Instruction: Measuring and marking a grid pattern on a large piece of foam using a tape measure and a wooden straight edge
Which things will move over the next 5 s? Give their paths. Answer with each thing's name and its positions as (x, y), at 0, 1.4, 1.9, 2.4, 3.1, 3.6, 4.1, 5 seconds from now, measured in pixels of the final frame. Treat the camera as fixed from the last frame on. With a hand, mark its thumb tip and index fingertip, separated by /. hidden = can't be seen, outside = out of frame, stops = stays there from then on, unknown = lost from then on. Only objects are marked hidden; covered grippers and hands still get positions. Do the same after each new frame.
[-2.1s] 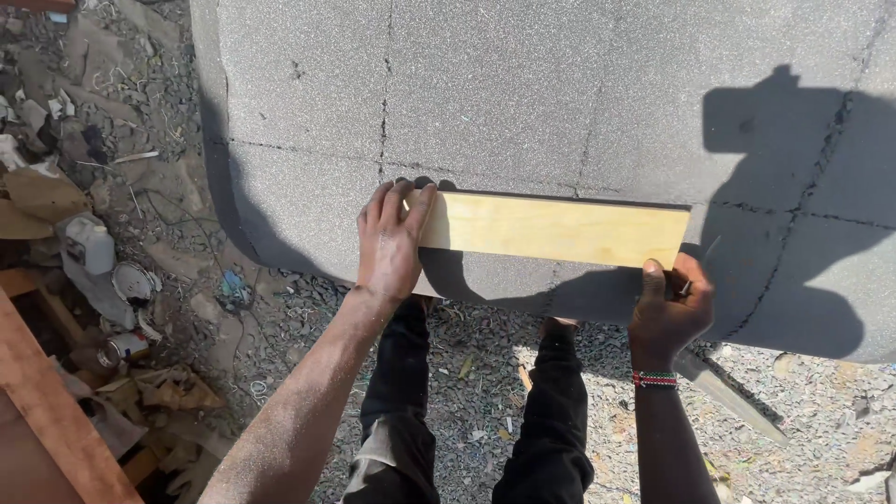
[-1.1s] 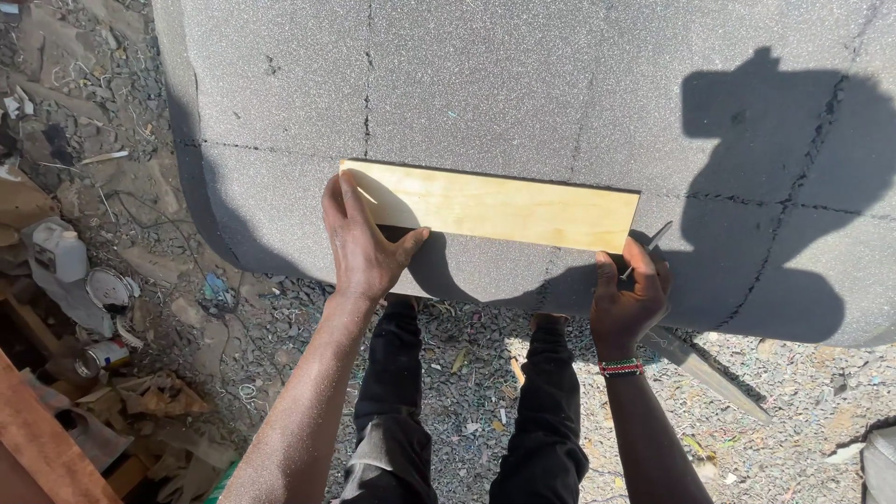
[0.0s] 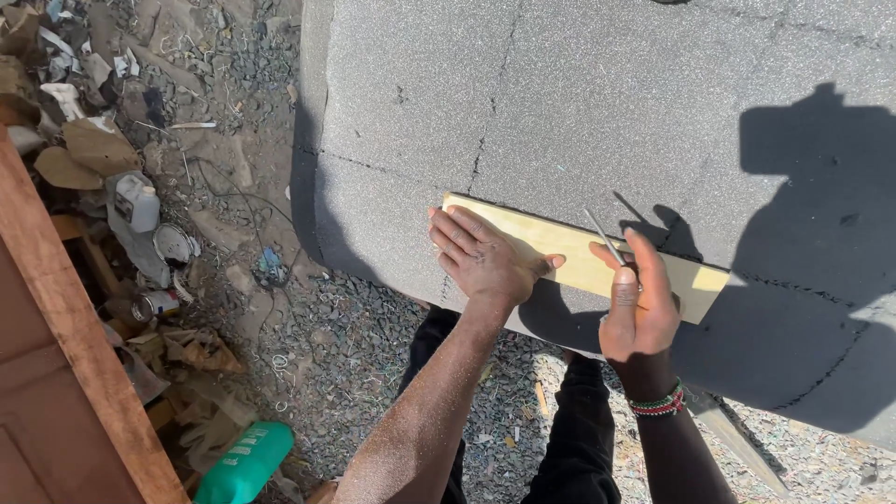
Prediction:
pale wooden straight edge: (581, 259) (565, 255) (563, 251) (581, 247) (549, 251) (581, 247) (544, 254) (420, 233)
long metal nail: (606, 239) (707, 254) (625, 239) (594, 220) (551, 194) (363, 164) (478, 174) (557, 261)
left hand: (565, 269)/(452, 209) (561, 274)/(460, 207) (558, 278)/(463, 207) (522, 229)/(476, 207) (529, 262)/(461, 203) (515, 238)/(484, 207) (539, 269)/(459, 205) (398, 229)/(297, 180)
right hand: (626, 269)/(628, 233) (691, 243)/(695, 250) (615, 236)/(627, 243) (411, 180)/(428, 192) (540, 205)/(562, 211) (374, 166)/(364, 161) (494, 181)/(484, 174) (526, 281)/(568, 254)

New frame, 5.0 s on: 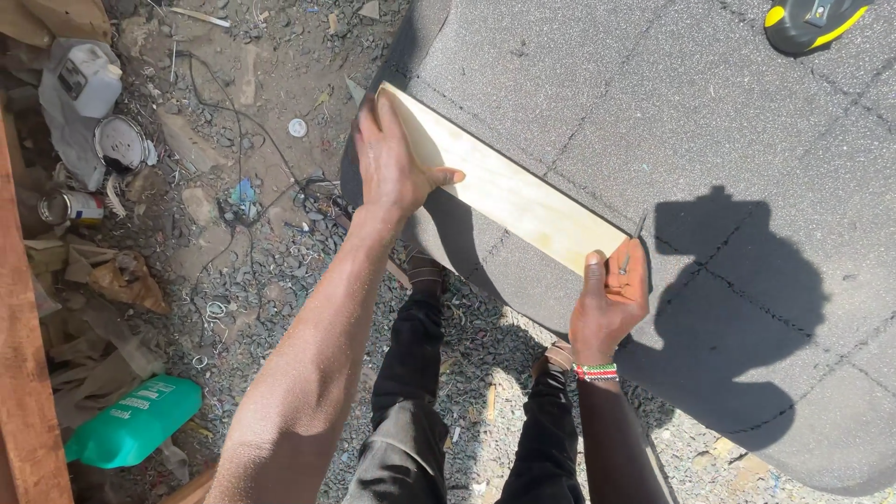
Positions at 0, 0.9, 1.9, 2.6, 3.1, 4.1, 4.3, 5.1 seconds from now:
pale wooden straight edge: (500, 189) (484, 163) (485, 156) (489, 151) (475, 149) stops
long metal nail: (631, 249) (617, 216) (621, 204) (631, 179) hidden hidden (412, 11) hidden
left hand: (470, 180)/(384, 94) (466, 168)/(373, 74) (461, 135)/(366, 54) (495, 175)/(392, 69) (499, 175)/(400, 78) (500, 175)/(400, 80) (500, 170)/(396, 80) (490, 169)/(393, 71)
right hand: (597, 262)/(641, 246) (569, 238)/(616, 220) (567, 235)/(610, 217) (609, 210)/(630, 189) (538, 146)/(555, 155) (367, 8)/(368, 27) outside/(402, 5) (497, 111)/(516, 126)

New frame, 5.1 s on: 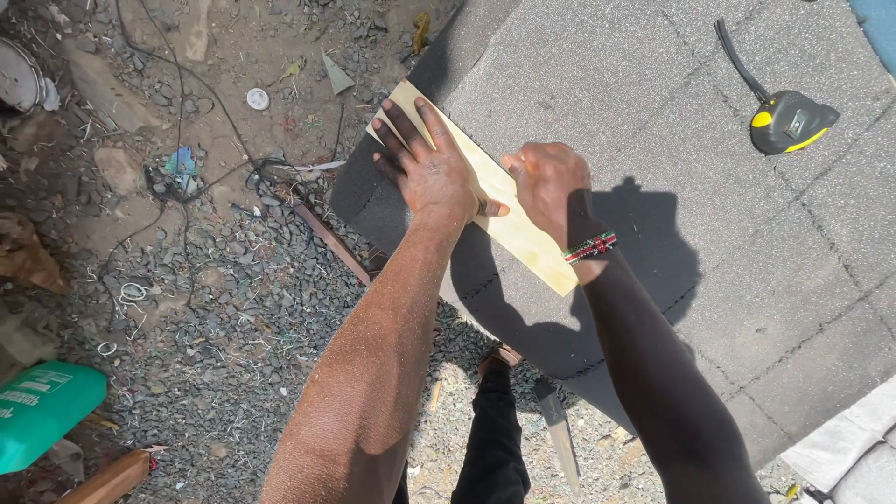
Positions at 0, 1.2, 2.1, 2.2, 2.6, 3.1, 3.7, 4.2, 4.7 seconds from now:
pale wooden straight edge: (486, 189) (471, 200) (620, 133) (623, 135) (612, 140) (619, 140) (633, 128) (638, 122) (639, 114)
long metal nail: hidden (590, 315) (740, 293) (740, 293) (739, 291) (737, 290) (666, 224) (605, 182) (674, 114)
left hand: (498, 213)/(414, 99) (510, 227)/(425, 196) (597, 192)/(596, 100) (598, 193)/(601, 103) (597, 190)/(598, 100) (550, 237)/(627, 117) (539, 233)/(623, 121) (606, 184)/(622, 120) (572, 165)/(614, 122)
right hand: (513, 159)/(530, 176) (561, 335)/(580, 320) (690, 284)/(728, 284) (692, 285)/(724, 283) (691, 283)/(719, 281) (686, 282)/(719, 282) (678, 224)/(660, 221) (603, 184)/(603, 202) (693, 89)/(679, 111)

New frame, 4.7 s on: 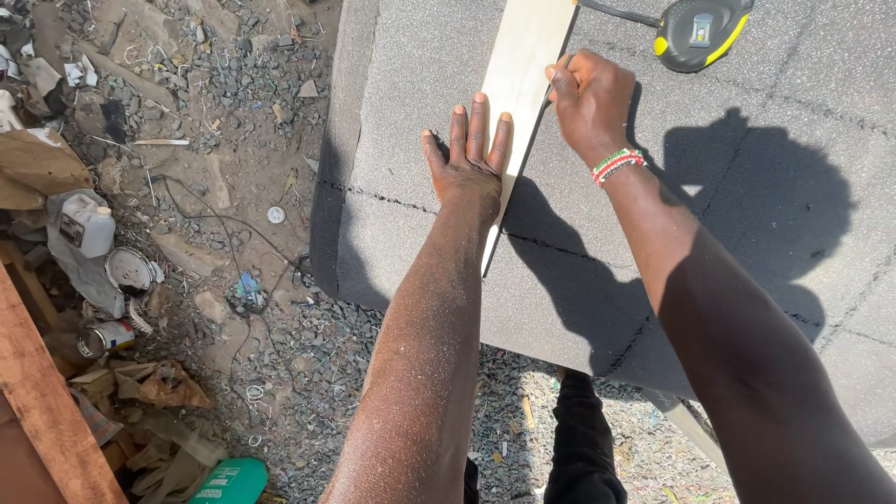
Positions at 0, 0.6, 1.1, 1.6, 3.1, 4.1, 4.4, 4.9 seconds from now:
pale wooden straight edge: (518, 105) (518, 105) (525, 111) (535, 129) (838, 254) (806, 224) (780, 206) (803, 202)
long metal nail: (549, 90) (579, 53) hidden hidden outside outside outside hidden
left hand: (477, 179)/(502, 121) (481, 174)/(503, 128) (480, 184)/(506, 121) (475, 247)/(502, 119) (712, 265)/(696, 199) (646, 277)/(716, 166) (649, 250)/(705, 161) (653, 273)/(713, 166)
right hand: (550, 61)/(554, 83) (561, 49)/(575, 50) (531, 213)/(529, 218) (523, 223)/(526, 227) (788, 287)/(832, 281) (828, 285)/(848, 282) (817, 174)/(824, 155) (752, 194)/(746, 195)

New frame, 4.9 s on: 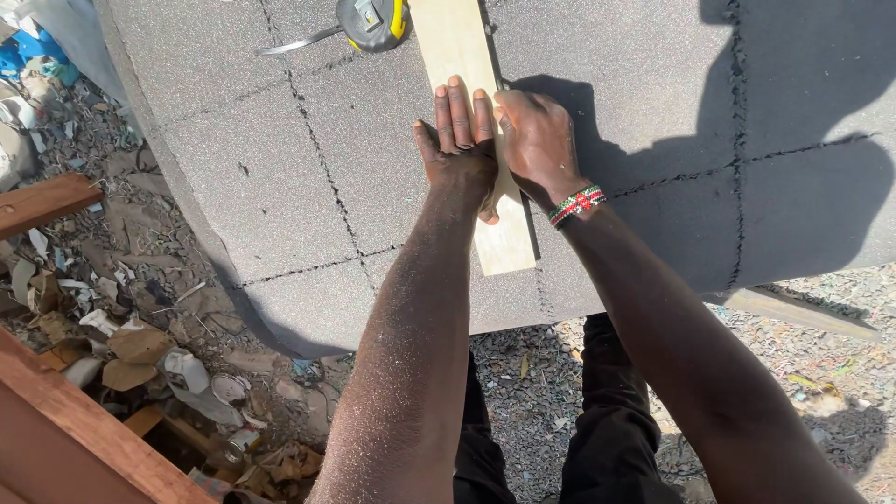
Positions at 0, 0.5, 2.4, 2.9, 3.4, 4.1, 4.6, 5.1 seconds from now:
pale wooden straight edge: (473, 119) (476, 126) (484, 189) (484, 189) (484, 189) (484, 189) (461, 148) (462, 145)
black and yellow tape measure: (372, 18) (372, 18) (372, 18) (372, 18) (372, 18) (372, 18) outside (289, 145)

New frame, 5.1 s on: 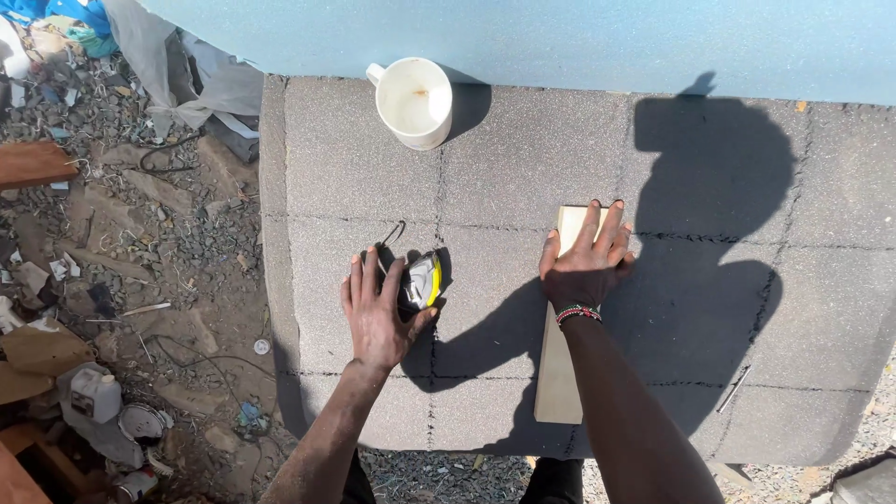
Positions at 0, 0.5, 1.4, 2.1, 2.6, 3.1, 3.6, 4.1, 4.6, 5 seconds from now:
pale wooden straight edge: (560, 319) (556, 313) (488, 370) (497, 393) (497, 381) (506, 384) (506, 387) (512, 395) (518, 403) (518, 403)
long metal nail: (734, 388) (734, 388) (734, 388) (734, 388) (725, 371) (665, 341) (831, 411) (667, 398) (689, 342) (677, 342)
left hand: (439, 313)/(401, 259) (436, 305)/(383, 267) (436, 307)/(389, 275) (555, 407)/(554, 352) (528, 408)/(543, 315) (534, 408)/(544, 317) (534, 412)/(543, 318) (534, 413)/(548, 322) (570, 368)/(587, 283) (592, 315)/(602, 241)
right hand: (556, 236)/(595, 205) (551, 234)/(587, 203) (473, 389)/(508, 362) (538, 408)/(574, 370) (709, 386)/(721, 374) (667, 341)/(664, 332) (836, 407)/(828, 403) (668, 394)/(661, 392) (666, 322)/(653, 337) (652, 327)/(630, 338)

